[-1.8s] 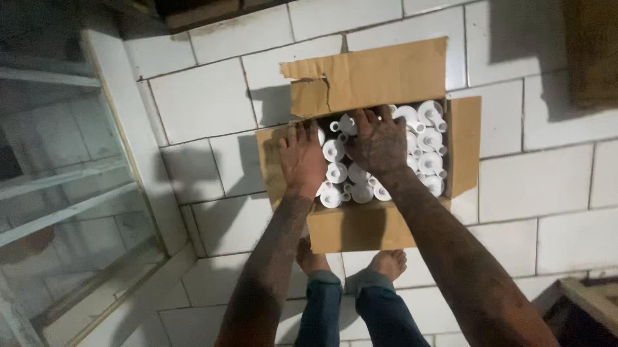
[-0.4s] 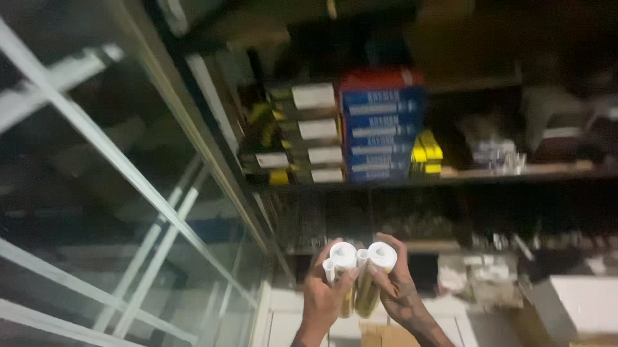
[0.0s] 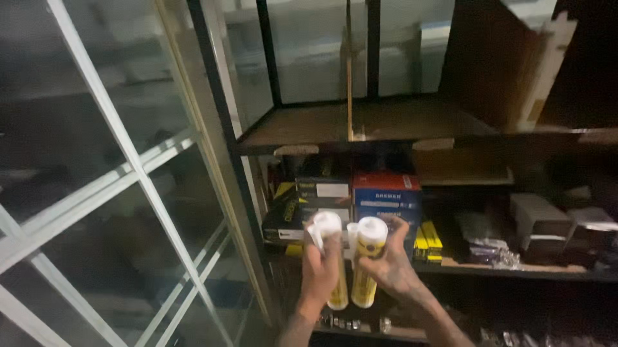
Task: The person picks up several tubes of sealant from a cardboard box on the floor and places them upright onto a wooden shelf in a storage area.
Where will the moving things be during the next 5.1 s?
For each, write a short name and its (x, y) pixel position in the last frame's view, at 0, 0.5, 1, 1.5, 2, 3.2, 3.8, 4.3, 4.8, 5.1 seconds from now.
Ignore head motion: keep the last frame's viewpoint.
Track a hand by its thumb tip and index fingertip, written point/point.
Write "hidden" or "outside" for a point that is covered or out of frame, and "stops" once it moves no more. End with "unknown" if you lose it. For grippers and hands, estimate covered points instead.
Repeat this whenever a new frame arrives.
yellow and white sealant tube: (332, 260) outside (258, 32) (254, 35) (264, 37) (278, 52) (278, 52) (285, 58) stops
yellow and white sealant tube: (368, 262) (335, 106) (311, 65) (321, 77) (332, 82) (319, 73) (320, 73) (322, 65) stops
left hand: (334, 235)/(331, 219) (307, 100)/(286, 85) (301, 49)/(282, 40) (302, 57)/(288, 48) (314, 89)/(309, 75) (318, 102)/(307, 98) (318, 104)/(308, 97) (311, 97)/(304, 101) (323, 204)/(317, 184) outside
right hand: (362, 260)/(379, 222) (314, 103)/(336, 67) (302, 48)/(315, 35) (314, 62)/(327, 51) (337, 95)/(335, 90) (322, 107)/(322, 108) (323, 95)/(325, 95) (320, 101)/(333, 89) (360, 236)/(363, 210) outside

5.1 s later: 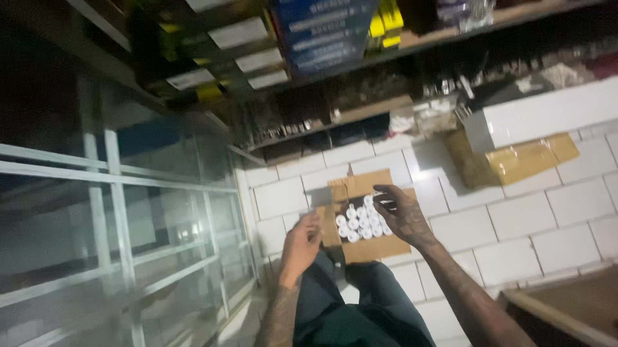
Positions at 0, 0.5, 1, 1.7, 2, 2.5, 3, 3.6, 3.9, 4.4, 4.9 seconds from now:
yellow and white sealant tube: hidden hidden hidden (370, 201) (361, 191) (304, 210) hidden hidden outside outside outside
yellow and white sealant tube: hidden hidden (380, 200) (386, 199) (379, 188) (338, 181) hidden outside outside outside outside
left hand: (320, 231)/(318, 216) (343, 227)/(343, 222) (371, 203)/(363, 198) (377, 205)/(368, 191) (367, 194)/(356, 182) (319, 211)/(290, 157) unknown
right hand: (374, 206)/(372, 187) (378, 231)/(376, 229) (374, 203)/(382, 194) (376, 203)/(385, 189) (374, 191)/(384, 178) (335, 181)/(334, 147) unknown

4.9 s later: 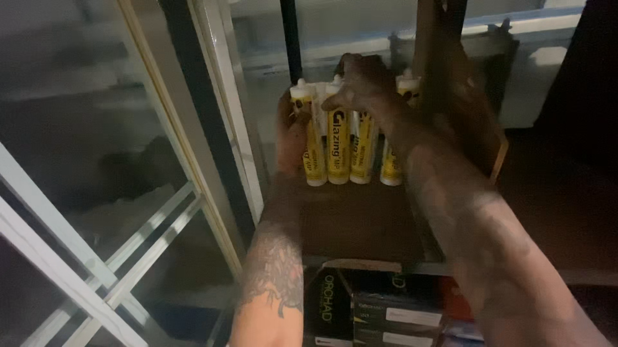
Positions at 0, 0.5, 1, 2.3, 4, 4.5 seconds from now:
yellow and white sealant tube: (394, 154) (394, 154) (394, 154) (398, 130) hidden hidden
yellow and white sealant tube: (337, 133) (339, 127) (343, 126) (352, 121) stops
left hand: (306, 106)/(302, 88) (317, 110)/(307, 85) (317, 114)/(288, 88) (325, 122)/(301, 97) (416, 336)/(401, 293) outside
right hand: (322, 111)/(343, 79) (323, 103)/(336, 73) (325, 103)/(339, 68) (375, 107)/(369, 64) outside outside

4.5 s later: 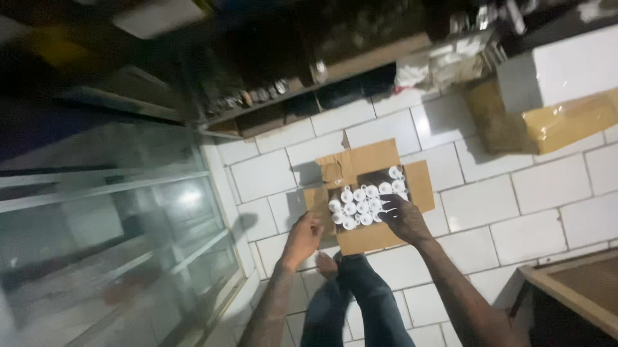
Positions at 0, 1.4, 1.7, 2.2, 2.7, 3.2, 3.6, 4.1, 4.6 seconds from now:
yellow and white sealant tube: hidden (379, 177) (377, 175) (372, 177) (358, 188) (290, 264) hidden hidden hidden
yellow and white sealant tube: hidden hidden hidden hidden (388, 175) (364, 203) hidden hidden hidden
left hand: (322, 227)/(321, 215) (380, 183)/(376, 173) (377, 184)/(389, 170) (376, 182)/(380, 174) (361, 193)/(353, 169) (289, 280)/(264, 216) unknown
right hand: (378, 215)/(380, 198) (396, 188)/(389, 180) (393, 191)/(391, 180) (392, 188)/(395, 182) (390, 186)/(398, 159) (369, 219)/(377, 162) unknown

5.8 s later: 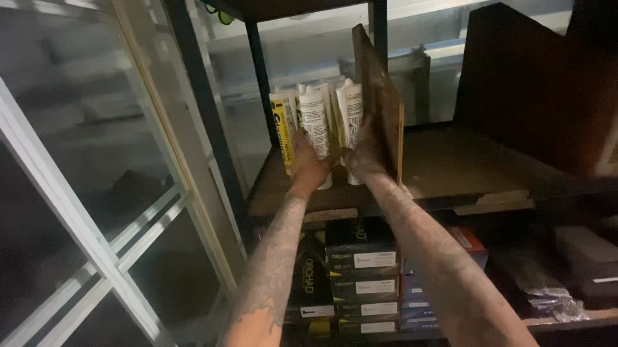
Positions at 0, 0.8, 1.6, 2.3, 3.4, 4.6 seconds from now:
left hand: (343, 137)/(309, 119) (333, 159)/(316, 146) (331, 169)/(309, 143) (330, 167)/(303, 147) (320, 173)/(314, 154) outside
right hand: (342, 153)/(354, 115) (351, 148)/(356, 140) (365, 143)/(359, 147) (346, 167)/(352, 148) (350, 157)/(351, 154) outside

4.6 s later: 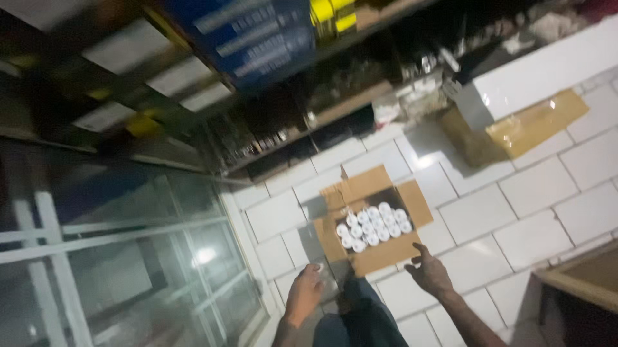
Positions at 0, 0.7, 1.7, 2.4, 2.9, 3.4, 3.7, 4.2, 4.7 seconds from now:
yellow and white sealant tube: hidden hidden hidden (330, 224) outside hidden hidden hidden hidden
yellow and white sealant tube: hidden hidden hidden (352, 212) (270, 286) hidden hidden hidden hidden
left hand: (323, 281)/(319, 269) (355, 240)/(352, 232) (351, 223)/(347, 213) (340, 226)/(311, 210) outside/(4, 346) unknown
right hand: (406, 267)/(414, 245) (382, 229)/(379, 217) (356, 214)/(350, 209) (352, 219)/(351, 188) (234, 304)/(163, 111) unknown

